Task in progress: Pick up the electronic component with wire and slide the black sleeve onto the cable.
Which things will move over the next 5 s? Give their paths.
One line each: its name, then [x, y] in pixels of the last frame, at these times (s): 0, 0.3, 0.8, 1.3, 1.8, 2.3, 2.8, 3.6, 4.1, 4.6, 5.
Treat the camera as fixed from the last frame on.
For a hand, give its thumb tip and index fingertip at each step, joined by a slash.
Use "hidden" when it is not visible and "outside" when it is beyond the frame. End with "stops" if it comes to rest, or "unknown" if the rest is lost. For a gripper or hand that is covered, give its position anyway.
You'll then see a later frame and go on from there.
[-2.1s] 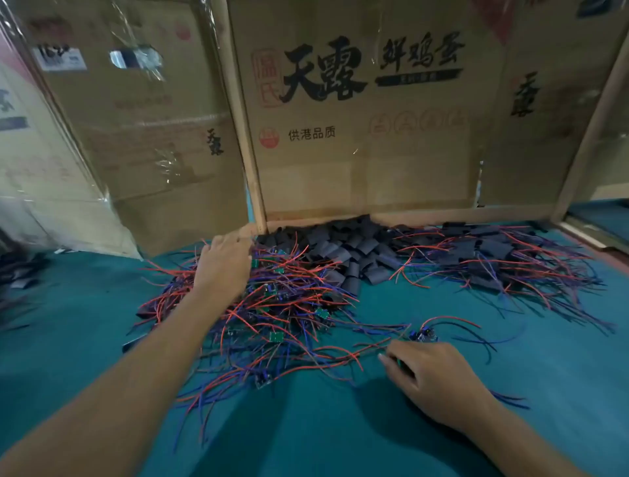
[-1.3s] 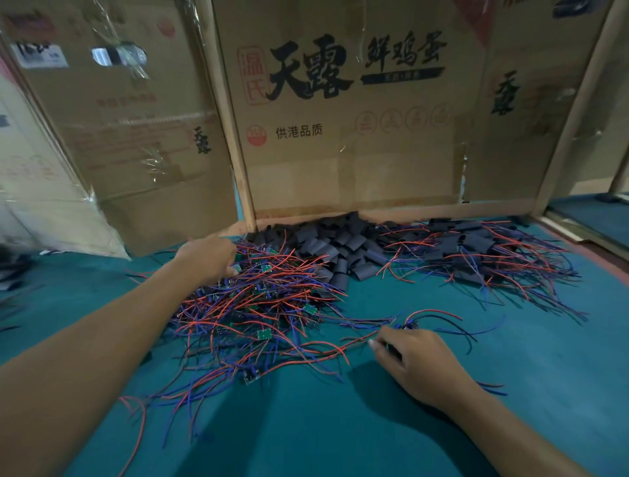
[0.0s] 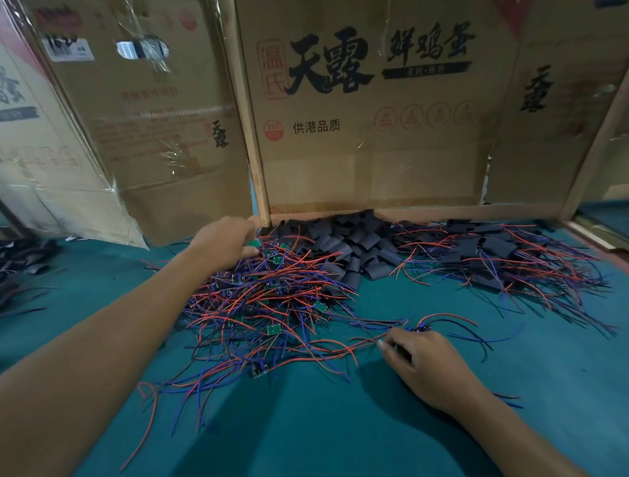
small circuit board with wires: [255, 244] [252, 179] [300, 281] [310, 292] [302, 289] [282, 253] [272, 270] [279, 275] [283, 282] [278, 277] [340, 288]
black sleeve: hidden hidden hidden hidden hidden [391, 322] [367, 330] [358, 336] [362, 334] [366, 335] [373, 319]
left hand: [257, 249]/[249, 241] [257, 188]/[256, 178] [306, 278]/[319, 277] [326, 286]/[330, 294] [320, 288]/[319, 288] [299, 244]/[300, 243] [288, 256]/[293, 257] [295, 261]/[301, 260] [300, 268]/[306, 267] [294, 266]/[296, 266] [338, 277]/[355, 284]
right hand: [380, 343]/[389, 356] [378, 344]/[397, 359] [373, 268]/[374, 270] [377, 278]/[378, 265] [381, 244]/[380, 251] [375, 330]/[371, 316] [356, 336]/[354, 331] [360, 333]/[338, 323] [363, 329]/[338, 316] [370, 323]/[338, 314] [359, 329]/[366, 324]

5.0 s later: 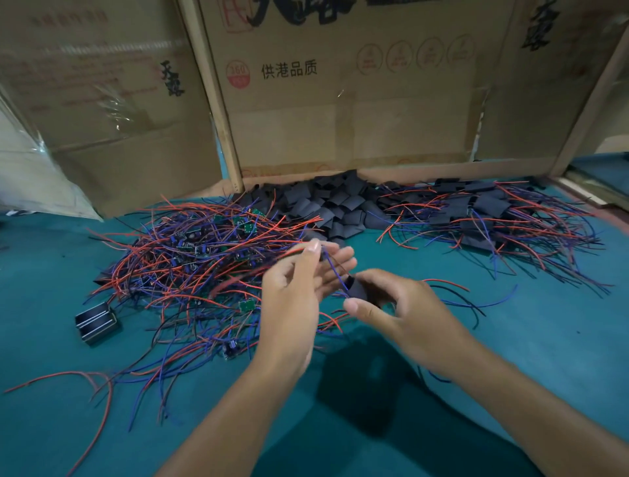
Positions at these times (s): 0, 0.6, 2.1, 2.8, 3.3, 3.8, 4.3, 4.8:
small circuit board with wires: [318, 256] [353, 278] [358, 278] [353, 291] [430, 168] hidden hidden hidden
black sleeve: [357, 290] [375, 281] [375, 283] [364, 292] [432, 168] hidden hidden hidden
left hand: [315, 244]/[335, 250] [350, 253]/[355, 290] [352, 272]/[354, 286] [350, 292]/[348, 296] [334, 276]/[347, 281] [335, 272]/[341, 290] [259, 243]/[261, 251] [207, 240]/[200, 237]
right hand: [341, 301]/[348, 296] [362, 299]/[368, 270] [360, 296]/[358, 261] [359, 305]/[358, 277] [436, 177]/[439, 166] [310, 211]/[326, 216] [315, 227]/[311, 219] [359, 228]/[356, 215]

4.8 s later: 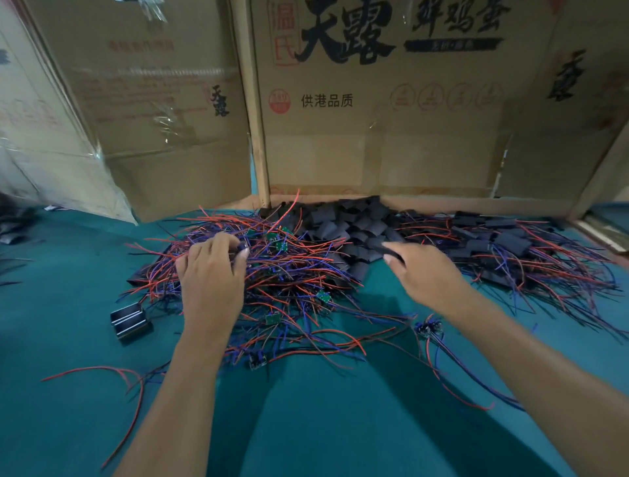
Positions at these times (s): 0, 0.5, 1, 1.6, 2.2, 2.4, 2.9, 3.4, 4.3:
small circuit board with wires: [236, 251] [283, 230] [280, 248] [266, 246] [271, 249] [276, 251] [275, 249] [279, 252] [372, 292]
black sleeve: [391, 253] [406, 314] [393, 311] [383, 321] [362, 339] [355, 341] [358, 342] [345, 354] [394, 298]
left hand: [244, 253]/[237, 250] [291, 233]/[288, 226] [291, 240]/[291, 240] [277, 236]/[279, 239] [283, 238]/[282, 240] [289, 241]/[288, 242] [288, 238]/[285, 240] [294, 239]/[291, 241] [363, 279]/[380, 284]
right hand: [386, 254]/[382, 241] [404, 318]/[406, 291] [385, 334]/[391, 306] [379, 341]/[380, 313] [354, 359]/[362, 328] [343, 365]/[362, 333] [351, 358]/[362, 330] [331, 377]/[352, 348] [389, 322]/[393, 289]

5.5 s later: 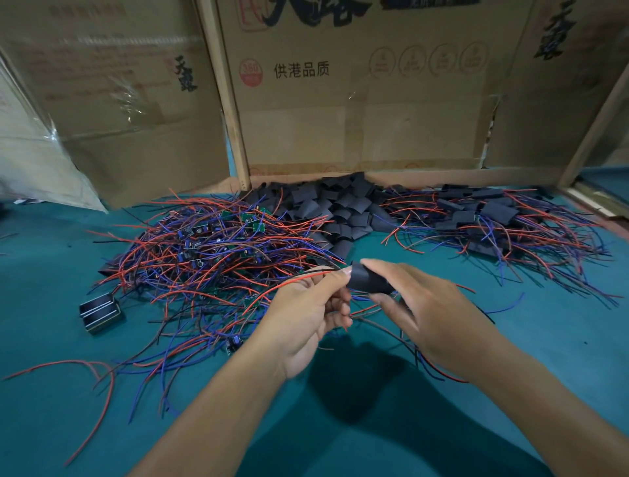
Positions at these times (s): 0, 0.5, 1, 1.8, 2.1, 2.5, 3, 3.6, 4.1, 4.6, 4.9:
small circuit board with wires: [352, 276] [353, 286] [443, 171] hidden hidden hidden hidden hidden hidden hidden hidden
black sleeve: [370, 279] [364, 290] [445, 171] hidden hidden hidden hidden hidden hidden hidden hidden
small circuit board with wires: hidden hidden hidden hidden hidden [199, 246] [205, 169] [253, 218] [213, 228] [228, 230] [253, 231]
black sleeve: hidden hidden hidden [376, 187] [366, 277] [346, 339] [353, 357] [377, 301] [319, 342] [307, 360] [314, 341]
left hand: [349, 272]/[349, 282] [353, 286]/[363, 301] [340, 279]/[350, 281] [321, 271]/[328, 277] [258, 249]/[264, 247] [196, 256]/[201, 243] [226, 173]/[212, 160] [255, 212]/[273, 211] [207, 208]/[217, 213] [223, 212]/[234, 218] [248, 216]/[266, 221]
right hand: [372, 296]/[362, 261] [379, 314]/[364, 271] [460, 181]/[459, 168] [359, 182]/[365, 168] [348, 288]/[354, 276] [321, 359]/[340, 324] [334, 379]/[332, 337] [356, 305]/[366, 304] [310, 358]/[292, 342] [311, 370]/[282, 335] [307, 351]/[294, 338]

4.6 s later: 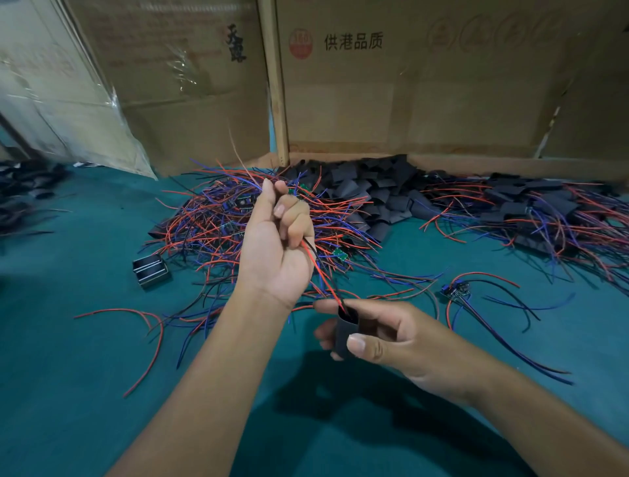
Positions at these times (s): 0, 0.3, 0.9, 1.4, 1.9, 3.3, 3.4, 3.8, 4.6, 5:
small circuit board with wires: [276, 200] [301, 202] [397, 246] [402, 247] [396, 258] hidden hidden hidden hidden hidden
black sleeve: [346, 331] [354, 314] [416, 262] [418, 260] [410, 265] hidden hidden hidden hidden hidden
small circuit board with wires: hidden hidden hidden hidden hidden hidden hidden hidden [290, 218] [331, 171]
black sleeve: hidden hidden hidden hidden hidden hidden hidden hidden [422, 261] [437, 259]
left hand: [272, 182]/[284, 188] [297, 187]/[315, 193] [393, 224]/[411, 199] [408, 244]/[423, 214] [391, 259]/[411, 262] [358, 252]/[369, 261] [356, 251]/[366, 261] [352, 247]/[359, 258] [300, 217]/[291, 206] [343, 181]/[339, 165]
right hand: [350, 341]/[322, 306] [347, 323]/[334, 310] [392, 270]/[394, 245] [399, 266]/[402, 238] [398, 278]/[408, 236] [445, 190]/[449, 189] [384, 211]/[404, 220] [372, 234]/[393, 233] [406, 256]/[409, 269] [412, 264]/[415, 254]

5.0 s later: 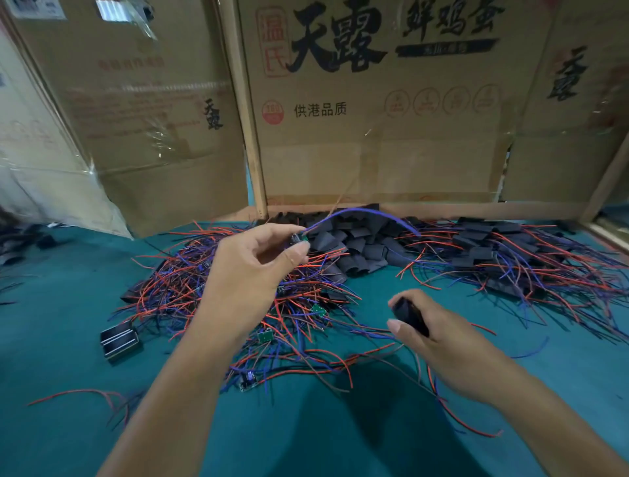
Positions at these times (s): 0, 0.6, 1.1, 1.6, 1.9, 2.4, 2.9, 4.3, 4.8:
small circuit board with wires: [299, 239] [277, 264] [288, 266] [287, 270] [287, 270] [285, 270] [302, 278] [355, 320] [365, 317]
black sleeve: [410, 316] [427, 305] [408, 322] [403, 330] [402, 333] [403, 339] [394, 336] [379, 323] [381, 321]
left hand: [311, 248]/[307, 233] [293, 256]/[295, 258] [298, 263]/[307, 262] [299, 266]/[304, 266] [299, 267]/[305, 265] [300, 269]/[303, 266] [324, 277]/[322, 277] [348, 294]/[349, 317] [364, 304]/[363, 321]
right hand: [386, 322]/[389, 311] [415, 320]/[407, 298] [398, 339]/[377, 305] [396, 350]/[371, 313] [394, 351]/[369, 314] [394, 359]/[368, 319] [377, 355]/[367, 310] [363, 332]/[368, 299] [366, 334]/[372, 309]

